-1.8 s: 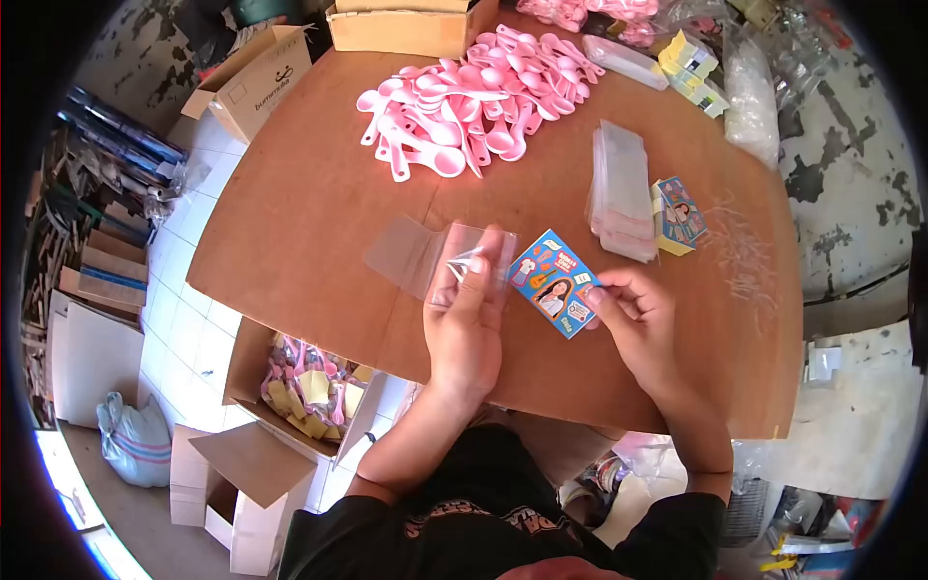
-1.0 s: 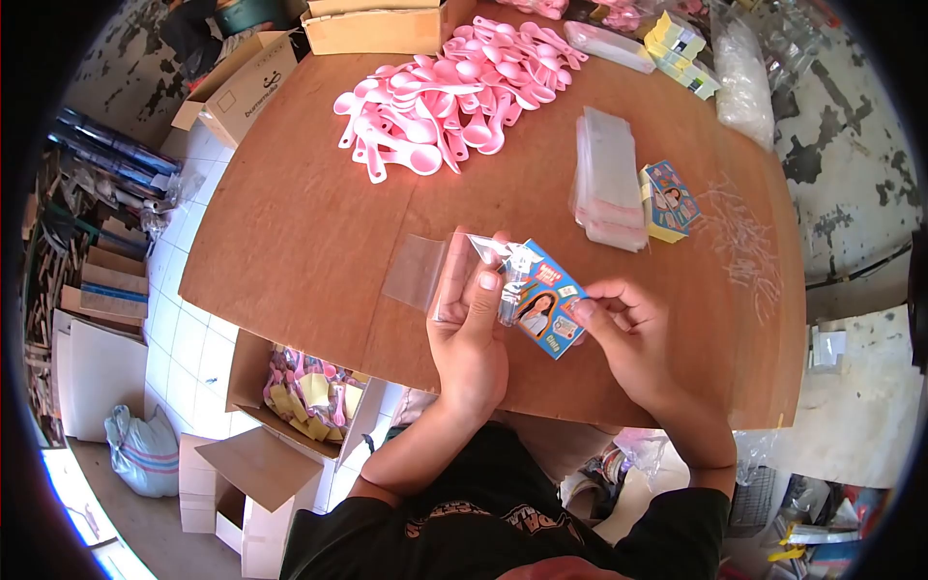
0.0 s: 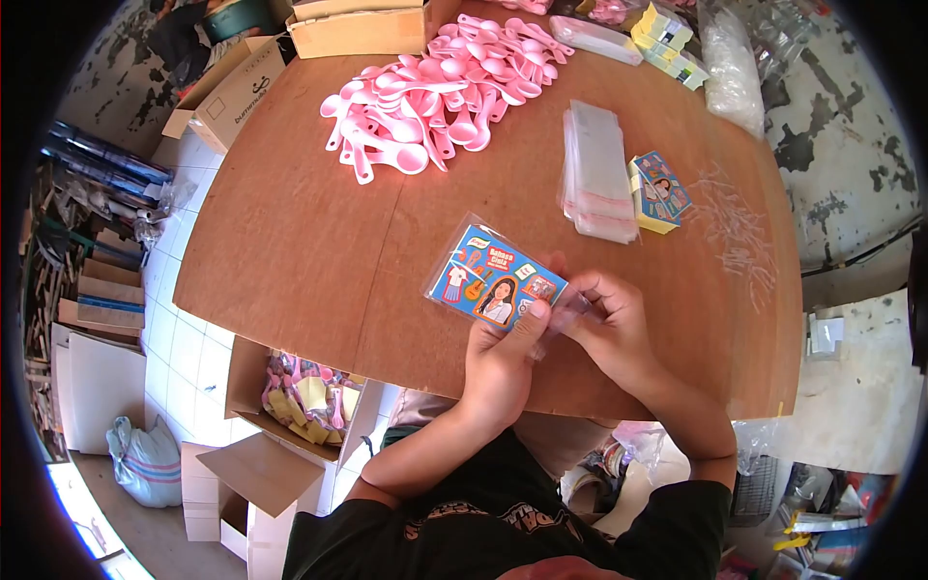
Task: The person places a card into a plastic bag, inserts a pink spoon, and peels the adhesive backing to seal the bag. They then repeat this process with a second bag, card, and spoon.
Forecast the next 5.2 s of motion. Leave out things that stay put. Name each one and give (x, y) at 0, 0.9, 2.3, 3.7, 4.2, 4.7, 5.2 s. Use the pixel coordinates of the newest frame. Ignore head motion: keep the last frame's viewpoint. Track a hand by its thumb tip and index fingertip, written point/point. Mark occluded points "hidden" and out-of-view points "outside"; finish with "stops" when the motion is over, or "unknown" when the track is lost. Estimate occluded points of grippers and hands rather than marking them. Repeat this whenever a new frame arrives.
clear plastic bag: (502, 284) (496, 297) (507, 314) (428, 310) (435, 312) (434, 313) (447, 310)
blue picture card with yellow back: (496, 280) (523, 307) (498, 309) (396, 285) (398, 286) (393, 288) (405, 286)
pink plastic spoon: hidden hidden hidden (573, 235) (560, 279) (595, 287) (592, 299)
left hand: (539, 301)/(539, 260) (481, 287)/(484, 236) (517, 316)/(513, 265) (391, 284)/(412, 243) (385, 281)/(415, 250) (375, 271)/(400, 242) (390, 268)/(406, 237)
right hand: (555, 316)/(558, 297) (554, 316)/(548, 300) (536, 315)/(553, 289) (586, 259)/(592, 250) (562, 281)/(566, 275) (626, 320)/(630, 306) (614, 314)/(623, 304)

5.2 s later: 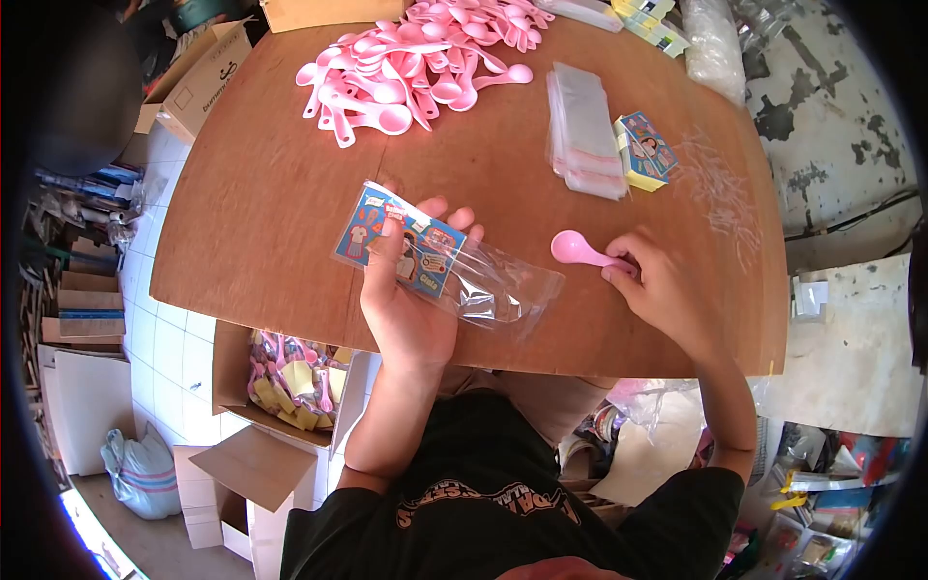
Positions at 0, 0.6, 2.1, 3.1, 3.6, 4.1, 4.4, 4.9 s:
clear plastic bag: (447, 265) (450, 260) (512, 250) (574, 334) (582, 331) (628, 337) (587, 317) (563, 263)
blue picture card with yellow back: (400, 242) (407, 241) (439, 234) (548, 393) (554, 389) (562, 384) (567, 380) (567, 311)
pink plastic spoon: (589, 254) (528, 301) (531, 250) (561, 333) (557, 340) (552, 348) (548, 354) (527, 274)
thin adhesive backing strip: hidden hidden hidden (579, 245) (582, 277) (652, 285) hidden hidden
left hand: (384, 223)/(398, 192) (398, 227)/(405, 191) (457, 241)/(451, 194) (564, 282)/(584, 260) (565, 308)/(582, 277) (564, 337)/(606, 297) (514, 316)/(528, 253) (558, 268)/(559, 216)
right hand: (612, 268)/(621, 257) (574, 328)/(558, 284) (617, 266)/(600, 246) (623, 262)/(644, 277) (621, 294)/(624, 270) (664, 266)/(674, 263) (832, 224)/(825, 208) (690, 213)/(681, 164)

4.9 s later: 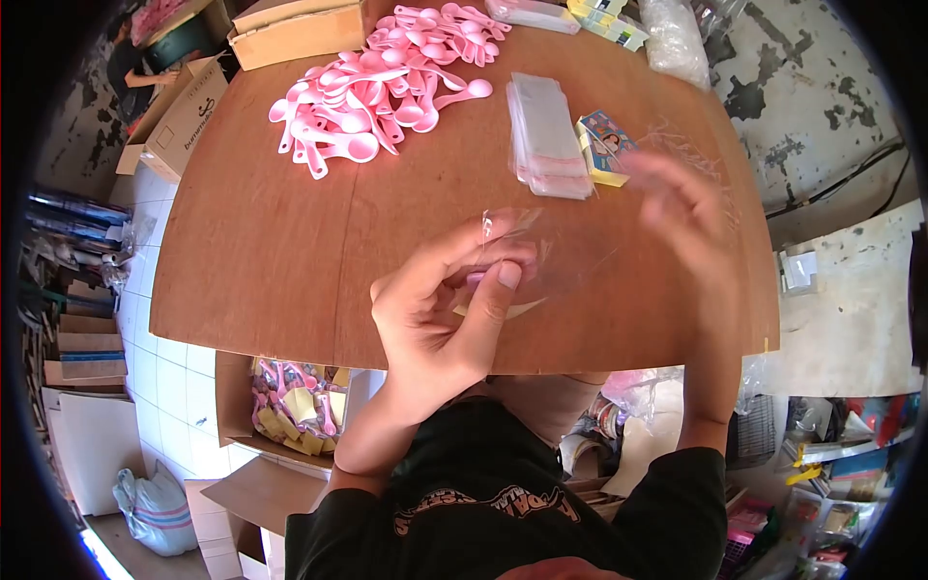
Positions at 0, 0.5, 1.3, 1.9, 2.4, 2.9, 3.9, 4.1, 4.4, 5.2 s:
clear plastic bag: (510, 264) (499, 246) (494, 261) (498, 293) (498, 291) (463, 319) hidden hidden hidden hidden
blue picture card with yellow back: (519, 307) (507, 305) (492, 302) (494, 319) (492, 315) (462, 338) hidden hidden hidden hidden
pink plastic spoon: (478, 278) (485, 261) (475, 255) (470, 261) (467, 262) (430, 295) hidden hidden hidden hidden
clear plastic bag: hidden hidden hidden hidden hidden (542, 130) (544, 122) (516, 130) (421, 219) (377, 245)
left hand: (508, 269)/(501, 221) (510, 278)/(493, 208) (473, 233)/(486, 219) (448, 250)/(469, 242) (444, 252)/(465, 248) (437, 333)/(433, 287) (456, 442)/(483, 408) (447, 311)/(450, 243) (446, 256)/(439, 223) (381, 251)/(396, 223)
right hand: (640, 201)/(629, 155) (529, 237)/(523, 223) (526, 239)/(517, 223) (541, 254)/(528, 251) (551, 256)/(529, 256) (520, 303)/(513, 256) (551, 182)/(571, 147) (531, 218)/(536, 172) (480, 319)/(462, 297) (618, 147)/(631, 147)

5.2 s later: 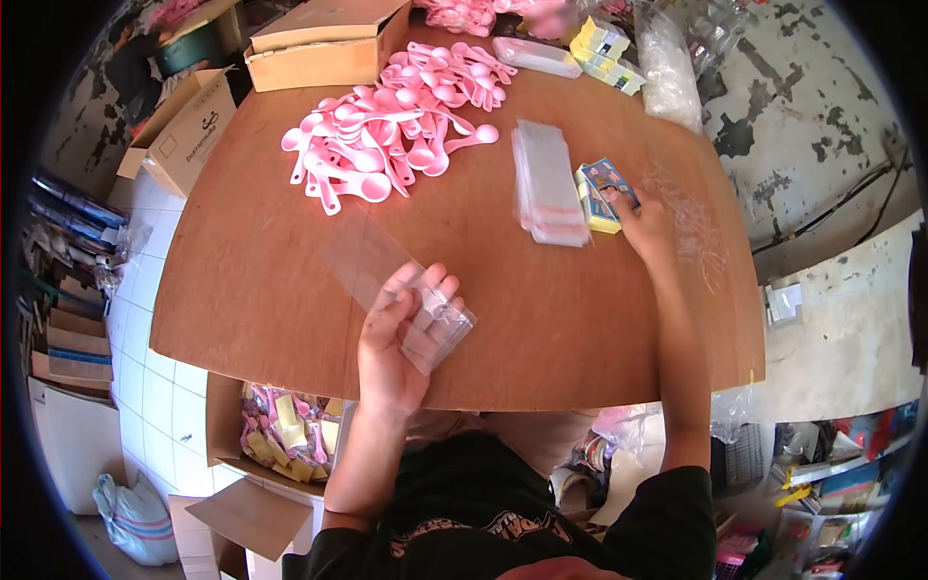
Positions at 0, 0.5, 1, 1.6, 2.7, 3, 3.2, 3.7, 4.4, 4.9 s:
clear plastic bag: (399, 290) (362, 282) (348, 286) (386, 279) (462, 289) (449, 298) (456, 300) (468, 306) (416, 333) (366, 337)
blue picture card with yellow back: (608, 186) (519, 262) (459, 304) (445, 296) (465, 288) (453, 296) (460, 302) (455, 296) (392, 300) (330, 313)
left hand: (398, 294)/(412, 267) (389, 283)/(386, 251) (380, 283)/(370, 249) (426, 288)/(446, 259) (446, 295)/(437, 256) (418, 287)/(401, 245) (435, 293)/(419, 249) (460, 301)/(465, 271) (388, 300)/(416, 265) (327, 315)/(339, 280)
right hand: (614, 196)/(626, 196) (552, 260)/(548, 240) (495, 305)/(488, 281) (497, 315)/(486, 276) (510, 309)/(507, 301) (508, 315)/(487, 301) (495, 314)/(481, 306) (494, 318)/(480, 313) (486, 375)/(477, 372) (479, 154)/(475, 135)

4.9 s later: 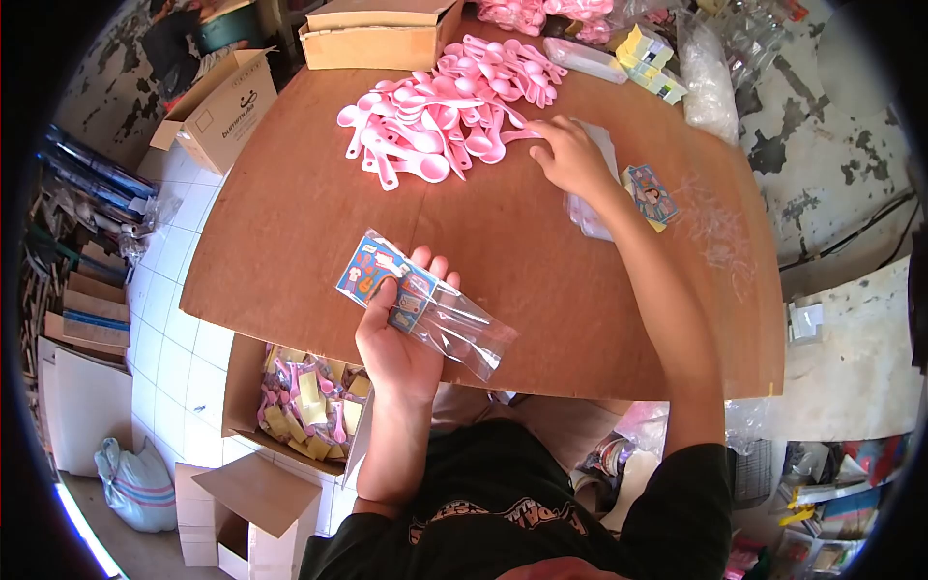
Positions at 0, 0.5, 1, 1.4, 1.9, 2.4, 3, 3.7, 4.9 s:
clear plastic bag: (428, 304) (411, 304) (441, 280) (479, 288) (509, 296) (632, 234) (592, 348) (599, 352) (578, 304)
blue picture card with yellow back: (387, 281) (370, 283) (406, 259) (441, 264) (483, 267) (613, 243) (565, 394) (580, 397) (560, 350)
pink plastic spoon: (522, 133) (521, 156) (554, 329) (555, 345) (526, 295) (620, 225) (590, 350) hidden (550, 312)
thin adhesive backing strip: hidden hidden hidden hidden hidden hidden (607, 281) (598, 298) hidden
left hand: (386, 282)/(399, 250) (369, 276)/(384, 252) (391, 240)/(418, 227) (427, 248)/(457, 232) (459, 246)/(507, 240) (456, 281)/(432, 223) (578, 318)/(596, 294) (578, 339)/(596, 295) (532, 296)/(538, 241)
right hand: (536, 146)/(532, 128) (531, 164)/(531, 151) (575, 350)/(583, 335) (592, 387)/(597, 396) (576, 342)/(574, 338) (680, 228)/(676, 212) (633, 304)/(626, 292) (626, 316)/(636, 306) (718, 247)/(710, 230)

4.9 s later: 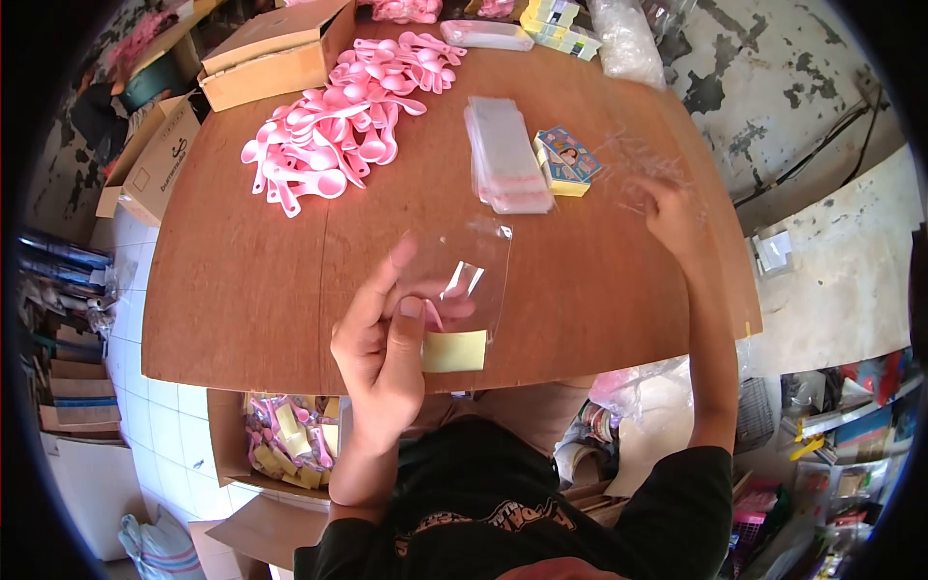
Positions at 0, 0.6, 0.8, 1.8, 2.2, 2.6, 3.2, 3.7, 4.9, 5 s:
clear plastic bag: (464, 297) (472, 280) (475, 271) (481, 299) (475, 306) (471, 306) (405, 455) hidden hidden hidden
blue picture card with yellow back: (454, 351) (474, 312) (478, 310) (475, 322) (471, 329) (469, 327) (398, 464) hidden hidden hidden
pink plastic spoon: (432, 313) (459, 287) (457, 276) (451, 274) (448, 278) (447, 272) hidden hidden hidden hidden
clear plastic bag: hidden hidden hidden hidden hidden (491, 149) (491, 149) (491, 149) (365, 249) (354, 289)
left hand: (409, 300)/(406, 240) (436, 273)/(447, 248) (461, 280)/(468, 259) (424, 274)/(441, 259) (416, 277)/(437, 271) (441, 284)/(440, 277) (374, 465)/(378, 445) (370, 458)/(381, 447) (418, 298)/(414, 253) (407, 294)/(406, 253)
right hand: (651, 195)/(639, 179) (498, 276)/(487, 252) (500, 262)/(490, 247) (510, 254)/(495, 251) (515, 259)/(496, 263) (504, 272)/(493, 264) (486, 297)/(470, 265) (504, 199)/(510, 166) (486, 325)/(453, 279) (480, 352)/(441, 317)

